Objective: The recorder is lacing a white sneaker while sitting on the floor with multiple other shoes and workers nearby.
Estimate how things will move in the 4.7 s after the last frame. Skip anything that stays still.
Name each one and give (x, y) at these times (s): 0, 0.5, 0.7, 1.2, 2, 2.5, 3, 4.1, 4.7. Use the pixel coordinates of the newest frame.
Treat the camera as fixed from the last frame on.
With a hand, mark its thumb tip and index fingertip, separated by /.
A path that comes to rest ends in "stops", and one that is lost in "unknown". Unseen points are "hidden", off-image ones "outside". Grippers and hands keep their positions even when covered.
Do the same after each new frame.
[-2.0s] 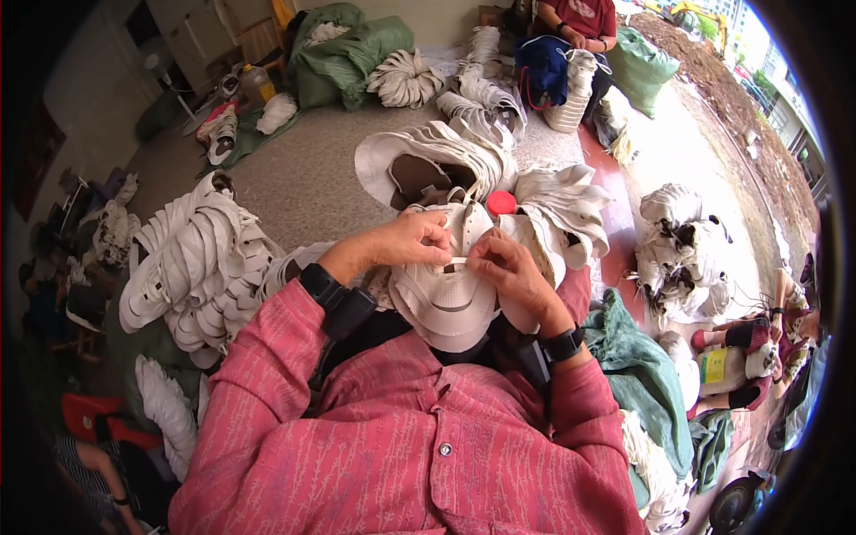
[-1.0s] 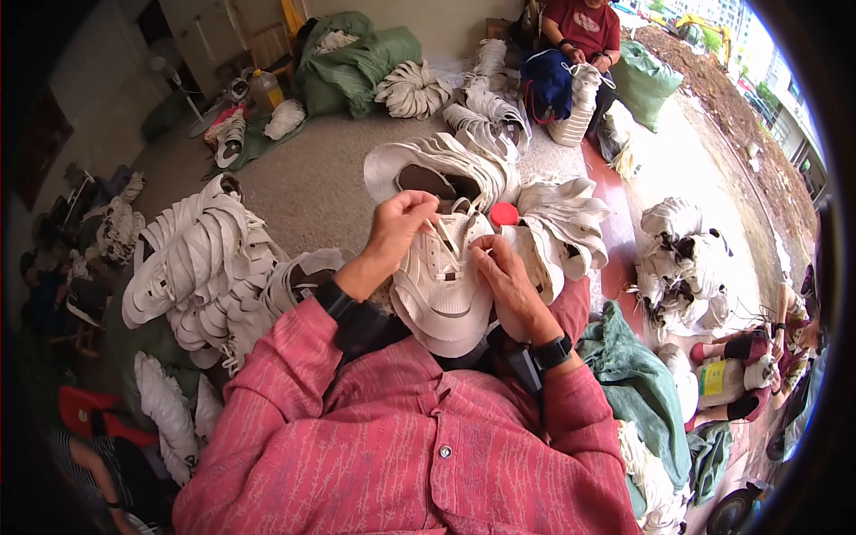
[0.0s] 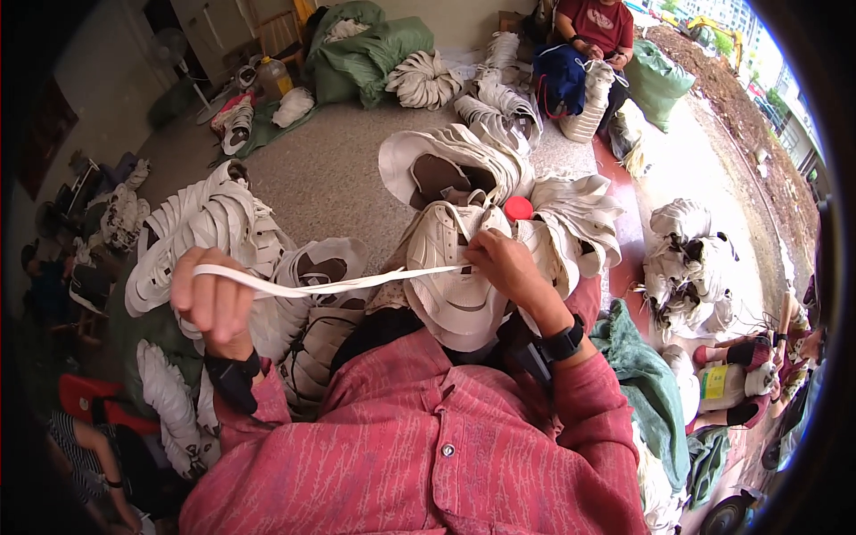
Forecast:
white shoelace: (328, 286) (352, 336) (416, 322) (434, 280) (429, 295) (412, 278) (372, 251) (450, 261) (451, 270)
left hand: (176, 297)/(179, 317) (219, 387)/(233, 408) (342, 332)/(364, 333) (454, 263)/(449, 258) (452, 252)/(451, 252) (386, 201)/(398, 193) (135, 217)/(140, 200) (435, 244)/(433, 251) (443, 260)/(432, 263)
right hand: (469, 257)/(475, 253) (478, 259)/(478, 261) (479, 257)/(480, 261) (478, 252)/(479, 257) (466, 236)/(466, 227) (459, 218)/(457, 222) (498, 228)/(489, 228) (460, 266)/(463, 266) (457, 266)/(457, 271)

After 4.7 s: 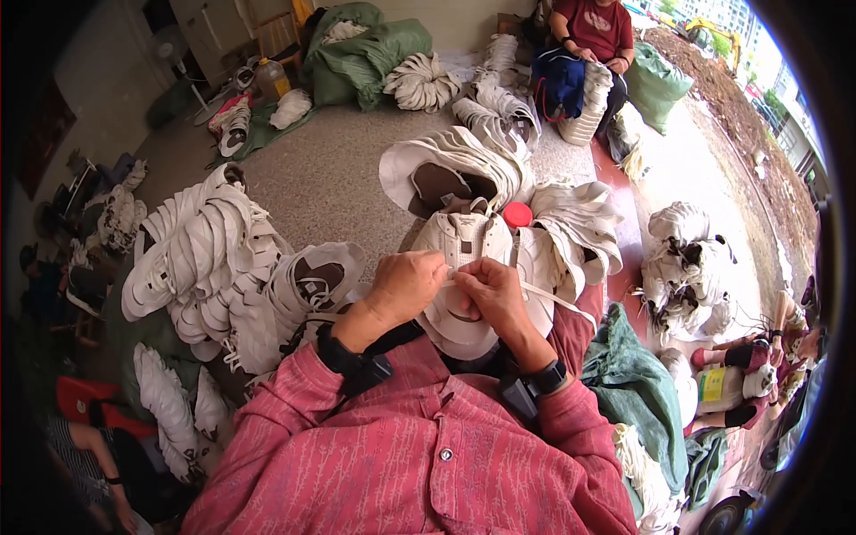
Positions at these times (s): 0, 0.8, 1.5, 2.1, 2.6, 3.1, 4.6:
white shoelace: (452, 277) (456, 273) (467, 251) (465, 262) (487, 239) (556, 258) (466, 259)
left hand: (444, 267)/(433, 270) (445, 274)/(439, 269) (452, 276)/(449, 258) (453, 280)/(450, 263) (463, 279)/(457, 268) (471, 294)/(466, 277) (398, 264)/(403, 257)
right hand: (458, 274)/(458, 278) (453, 276)/(454, 280) (480, 256)/(473, 252) (488, 243)/(480, 242) (554, 159)/(548, 166) (710, 177)/(714, 182) (522, 236)/(529, 242)

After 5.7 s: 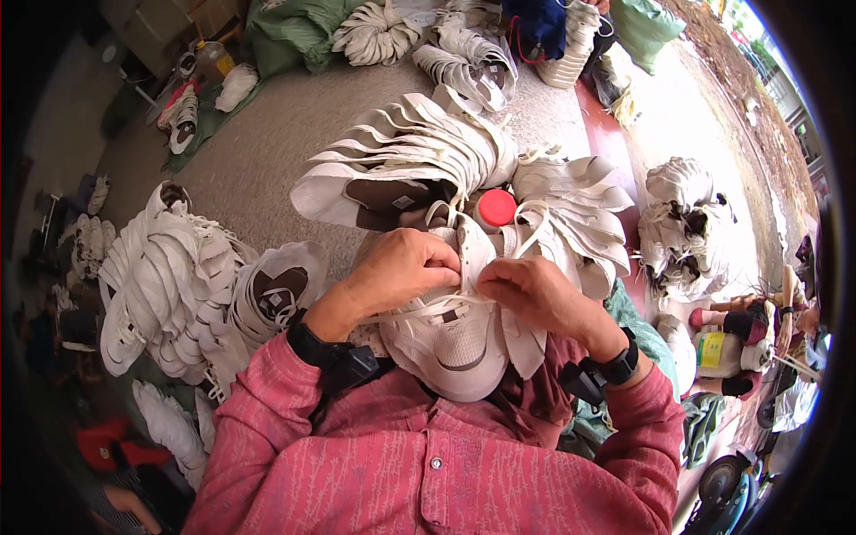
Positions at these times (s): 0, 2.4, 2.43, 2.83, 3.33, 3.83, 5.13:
white shoelace: (455, 298) (333, 214) (332, 214) (445, 293) (451, 292) (456, 286) (468, 295)
left hand: (450, 281)/(451, 270) (169, 138)/(167, 138) (149, 135)/(148, 134) (425, 296)/(442, 269) (433, 295)/(437, 283) (433, 304)/(433, 294) (453, 317)/(446, 307)
right hand: (492, 292)/(489, 288) (485, 265)/(464, 247) (484, 264)/(464, 246) (527, 273)/(522, 262) (476, 306)/(479, 298) (474, 275)/(488, 278) (477, 301)/(470, 287)

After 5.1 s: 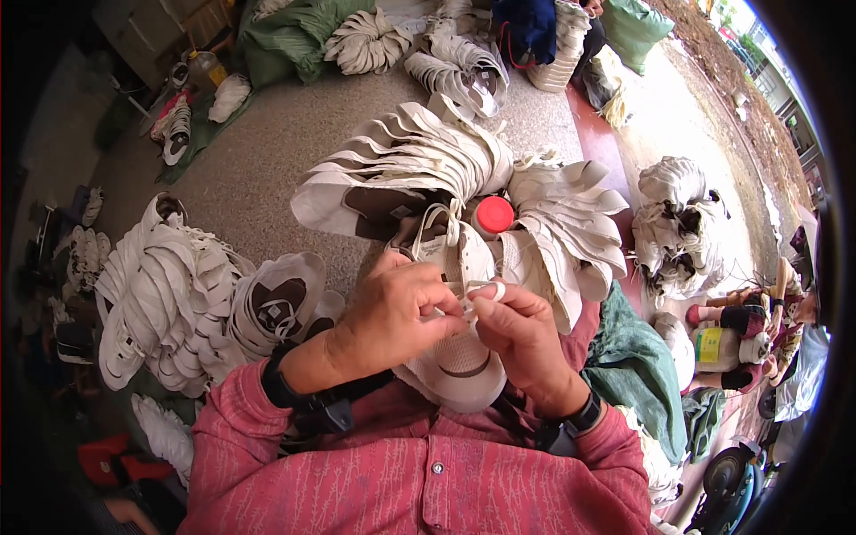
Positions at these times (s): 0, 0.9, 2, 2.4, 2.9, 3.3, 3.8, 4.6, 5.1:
white shoelace: (471, 302) (473, 309) (441, 298) (445, 305) (444, 303) (443, 301) (442, 300) (477, 271) (373, 279)
left hand: (456, 324)/(449, 315) (447, 298)/(436, 289) (430, 304)/(431, 280) (440, 286)/(429, 277) (447, 277)/(430, 272) (449, 282)/(437, 281) (401, 294)/(392, 275) (413, 286)/(412, 263) (181, 253)/(187, 233)
right hand: (480, 308)/(472, 295) (502, 282)/(484, 306) (468, 303)/(469, 296) (491, 287)/(477, 276) (478, 296)/(475, 286) (474, 301)/(485, 295) (476, 279)/(476, 262) (686, 235)/(676, 211) (667, 293)/(663, 292)

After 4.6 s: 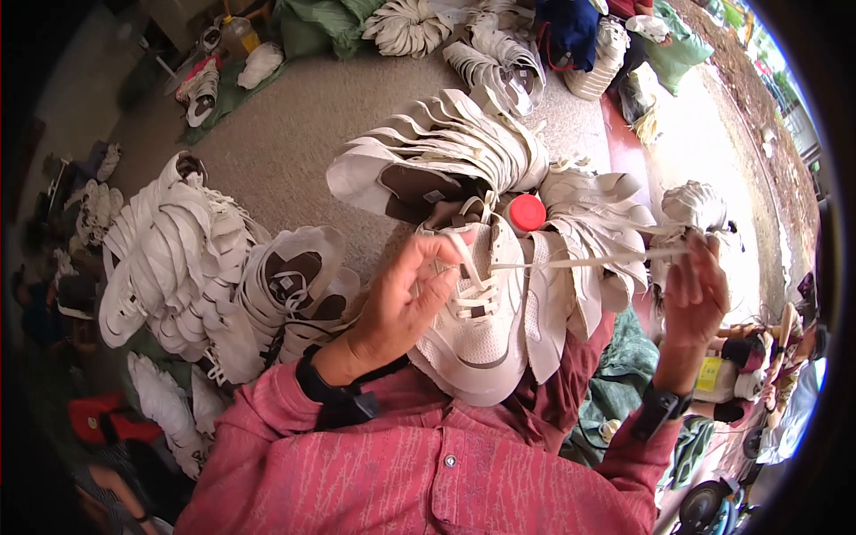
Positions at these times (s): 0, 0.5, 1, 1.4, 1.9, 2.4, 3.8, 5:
white shoelace: (515, 267) (405, 261) (407, 280) (444, 291) (449, 289) (448, 293) (461, 286) (571, 253)
left hand: (450, 273)/(452, 250) (202, 209)/(211, 189) (192, 236)/(204, 225) (418, 261)/(421, 272) (430, 288)/(428, 284) (436, 293)/(428, 289) (445, 295)/(448, 280) (466, 314)/(471, 292)
right hand: (713, 265)/(707, 241) (682, 319)/(677, 318) (481, 288)/(471, 287) (474, 303)/(464, 299) (466, 297)/(464, 308) (463, 300)/(463, 307) (479, 283)/(474, 272) (748, 187)/(743, 172)

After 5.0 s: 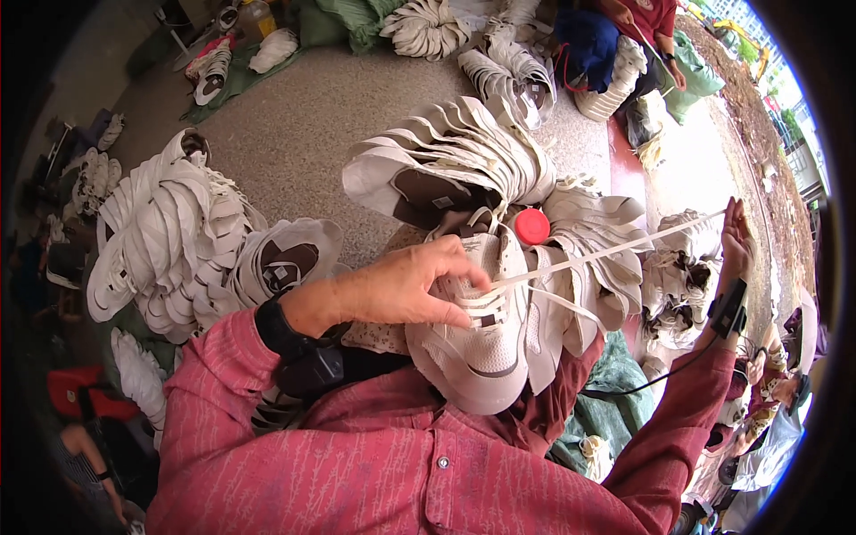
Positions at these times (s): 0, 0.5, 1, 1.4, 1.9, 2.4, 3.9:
white shoelace: (562, 265) (540, 263) (442, 252) (471, 271) (510, 271) (489, 269) (476, 272)
left hand: (463, 318)/(467, 298) (472, 286)/(464, 273) (343, 133)/(336, 196) (184, 116)/(200, 126) (470, 234)/(450, 227) (493, 225)/(483, 223) (478, 220)/(482, 210)
right hand: (736, 211)/(732, 197) (726, 199)/(716, 184) (544, 308)/(542, 302) (752, 279)/(745, 277) (710, 280)/(708, 263) (511, 264)/(510, 256) (493, 265)/(499, 250)

